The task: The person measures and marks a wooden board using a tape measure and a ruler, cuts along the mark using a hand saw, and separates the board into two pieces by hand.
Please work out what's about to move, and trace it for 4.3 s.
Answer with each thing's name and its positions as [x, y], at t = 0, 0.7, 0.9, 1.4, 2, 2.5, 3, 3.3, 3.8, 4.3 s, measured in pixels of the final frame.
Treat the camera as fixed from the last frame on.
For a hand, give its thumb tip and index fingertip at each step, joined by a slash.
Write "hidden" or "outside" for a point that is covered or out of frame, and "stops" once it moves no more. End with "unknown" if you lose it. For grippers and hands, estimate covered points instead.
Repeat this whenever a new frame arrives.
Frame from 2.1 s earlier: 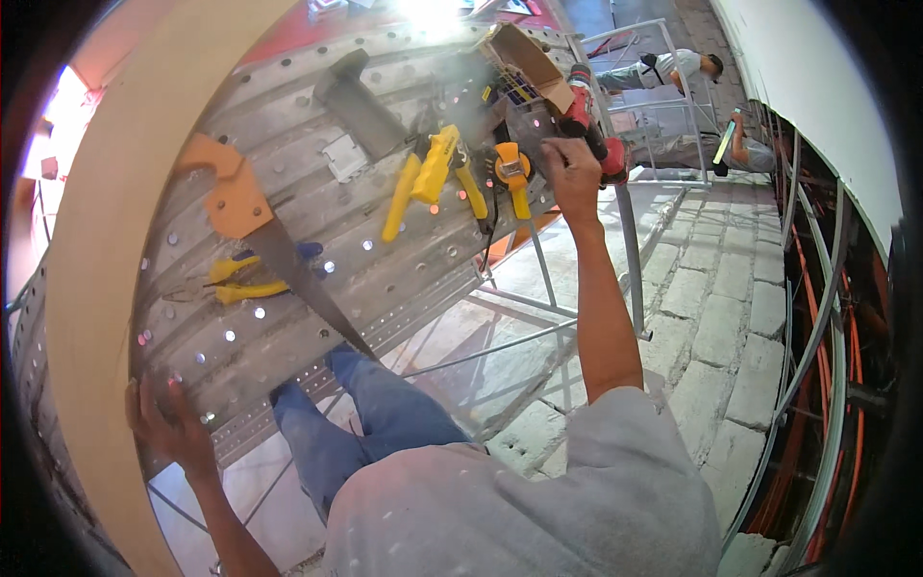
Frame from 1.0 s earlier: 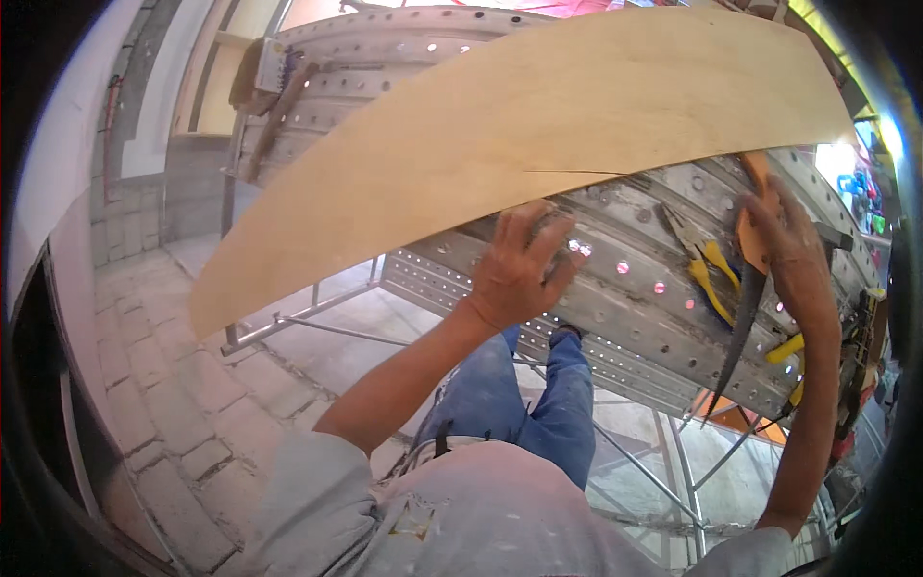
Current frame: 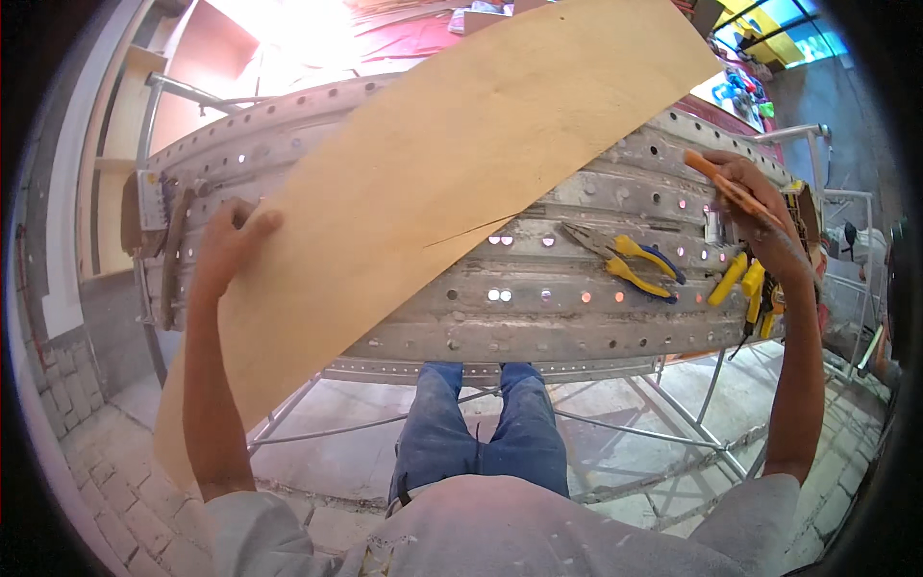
long plywood board: [425, 173] [262, 180] [286, 207] [285, 222] [265, 249] [232, 307] [214, 327] [254, 272] [264, 218] [267, 202]
hand saw with orange handle: [738, 195] [686, 286] [648, 253] [345, 217] [334, 178] [389, 94] [380, 88] [373, 120] [439, 130] [401, 146]
left hand: [276, 224]/[256, 223] [155, 207]/[164, 205] [200, 216]/[188, 200] [203, 239]/[197, 251] [201, 208]/[207, 249] [220, 186]/[222, 212] [209, 181]/[211, 204] [207, 174]/[209, 202] [199, 149]/[198, 169] [202, 145]/[200, 163]
right hand: [727, 209]/[720, 186] [690, 358]/[687, 342] [660, 354]/[666, 316] [406, 375]/[408, 293] [396, 293]/[404, 238] [441, 200]/[460, 144] [431, 196]/[444, 151] [421, 221]/[432, 168] [458, 215]/[457, 177] [431, 226]/[431, 187]

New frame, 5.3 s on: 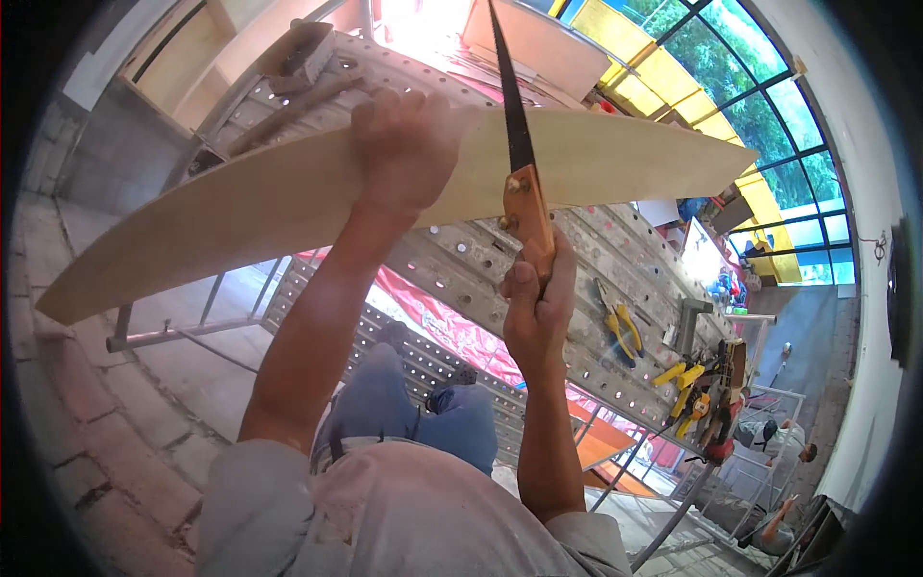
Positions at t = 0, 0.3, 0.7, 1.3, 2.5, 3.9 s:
long plywood board: [447, 166] [414, 172] [413, 187] [388, 206] [371, 192] [371, 191]
hand saw with orange handle: [522, 166] [509, 162] [484, 149] [447, 169] [452, 206] [452, 193]
left hand: [470, 112]/[432, 122] [422, 110]/[391, 119] [430, 116]/[395, 134] [436, 119]/[399, 133] [430, 110]/[397, 125] [401, 179]/[396, 119]
right hand: [522, 260]/[543, 226] [508, 261]/[534, 224] [480, 248]/[507, 208] [450, 261]/[471, 224] [456, 280]/[469, 268] [460, 256]/[470, 251]

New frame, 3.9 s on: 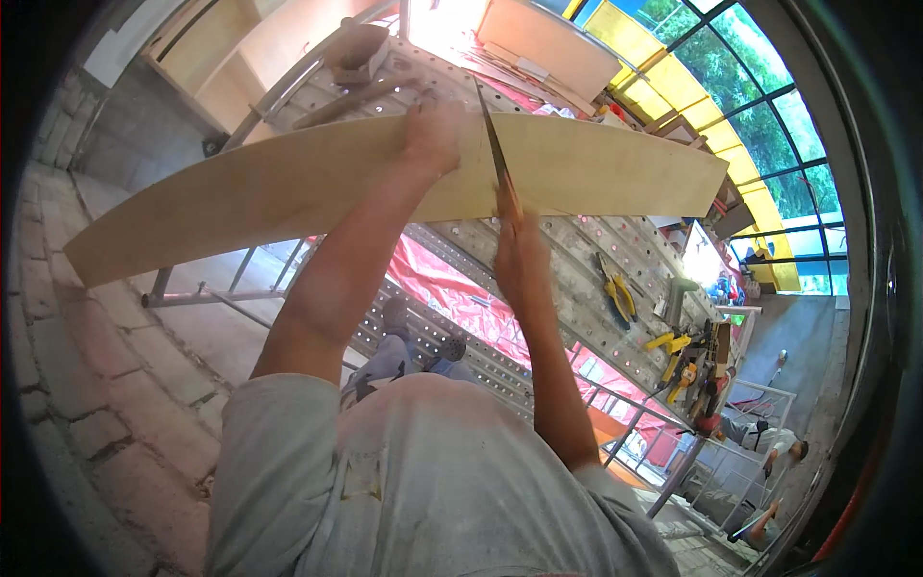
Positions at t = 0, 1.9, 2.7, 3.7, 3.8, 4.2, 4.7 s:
hand saw with orange handle: [503, 176] [500, 125] [504, 196] [507, 225] [502, 181] [503, 211] [493, 187]
right hand: [507, 221]/[513, 219] [502, 181]/[508, 179] [507, 241]/[509, 233] [504, 263]/[509, 252] [501, 227]/[506, 219] [504, 253]/[515, 246] [498, 224]/[504, 226]

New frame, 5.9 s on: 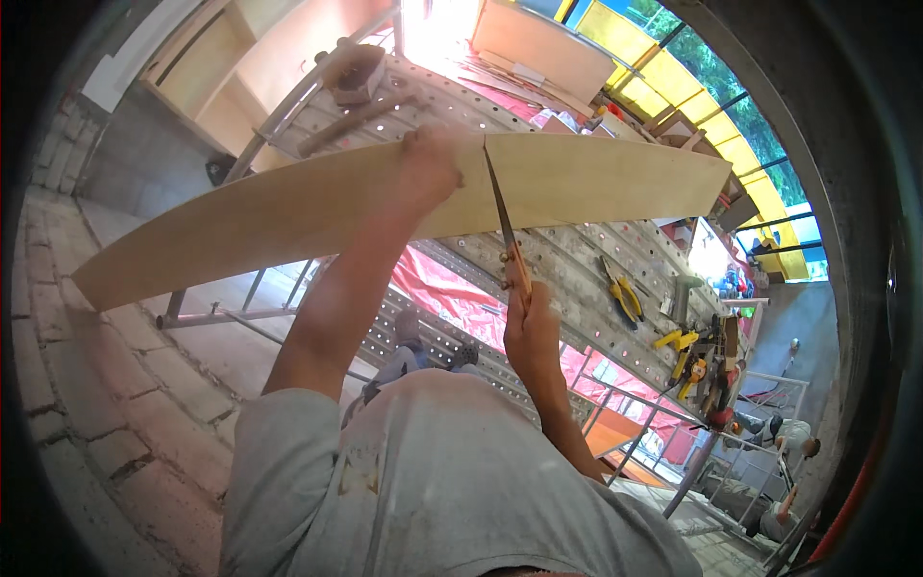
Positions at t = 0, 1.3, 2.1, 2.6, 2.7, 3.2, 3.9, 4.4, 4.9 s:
hand saw with orange handle: [511, 242] [494, 153] [508, 228] [509, 243] [504, 198] [503, 206] [491, 186] [515, 234] [508, 243]
right hand: [509, 275]/[514, 269] [498, 201]/[505, 204] [511, 268]/[515, 261] [510, 277]/[515, 276] [504, 241]/[509, 239] [507, 253]/[512, 250] [488, 226]/[499, 216] [518, 277]/[526, 259] [512, 285]/[516, 271]

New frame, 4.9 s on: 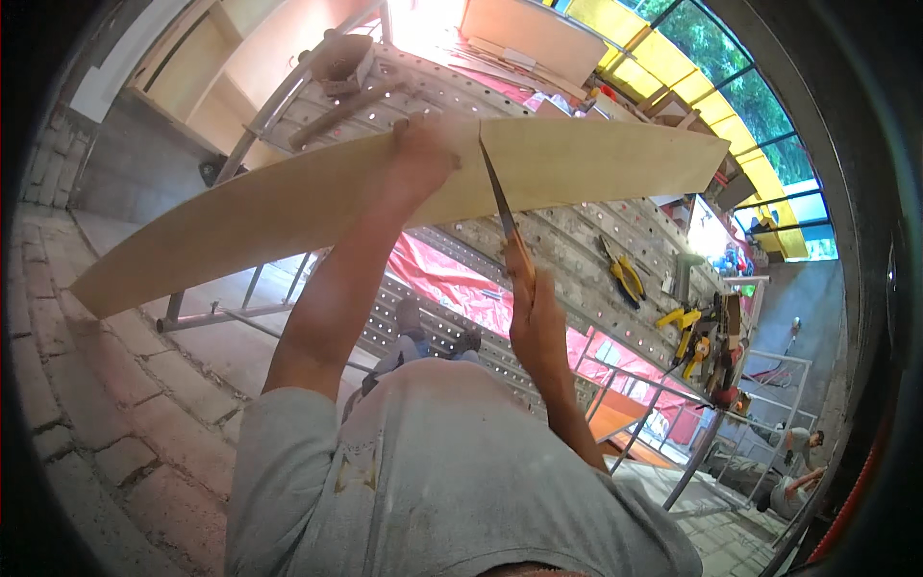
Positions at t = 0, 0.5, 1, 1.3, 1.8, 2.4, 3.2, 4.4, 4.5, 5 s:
hand saw with orange handle: [509, 228] [513, 246] [510, 246] [493, 160] [495, 159] [501, 209] [498, 179] [500, 183] [497, 190] [493, 187]
right hand: [514, 270]/[517, 256] [512, 287]/[516, 268] [511, 278]/[514, 262] [501, 217]/[509, 211] [501, 222]/[509, 219] [503, 250]/[512, 241] [499, 223]/[507, 216] [503, 231]/[510, 221] [498, 226]/[505, 218] [492, 223]/[501, 212]

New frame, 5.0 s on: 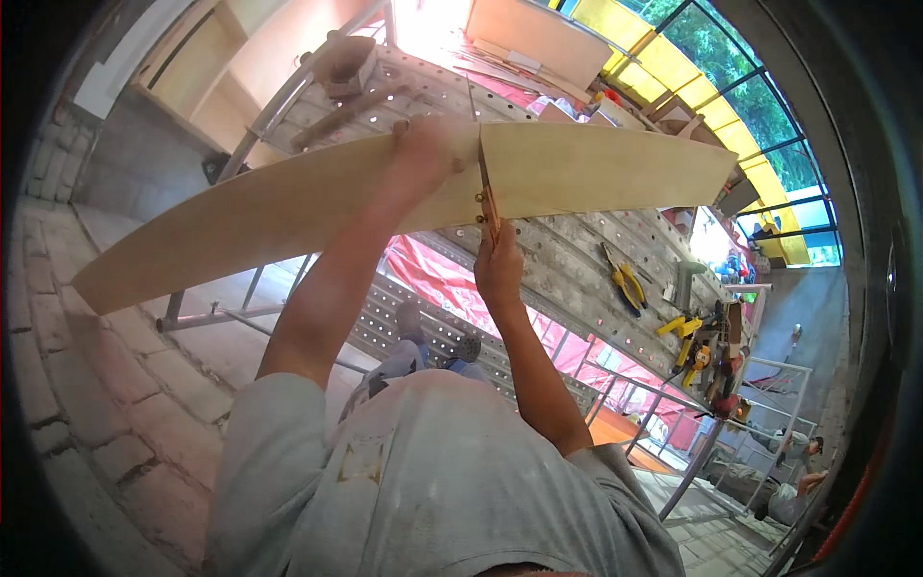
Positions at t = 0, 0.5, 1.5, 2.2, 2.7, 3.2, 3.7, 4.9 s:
hand saw with orange handle: [486, 188] [505, 234] [482, 189] [518, 260] [484, 238] [482, 250] [480, 238] [482, 241]
left hand: [457, 161]/[446, 124] [456, 163]/[444, 127] [462, 164]/[440, 129] [449, 167]/[433, 133] [458, 227]/[445, 183] [459, 199]/[445, 174] stops
right hand: [486, 224]/[494, 213] [501, 268]/[509, 258] [496, 238]/[506, 222] [520, 310]/[529, 294] [485, 282]/[493, 268] [479, 287]/[486, 277] [478, 280]/[486, 276] [480, 277]/[489, 278]

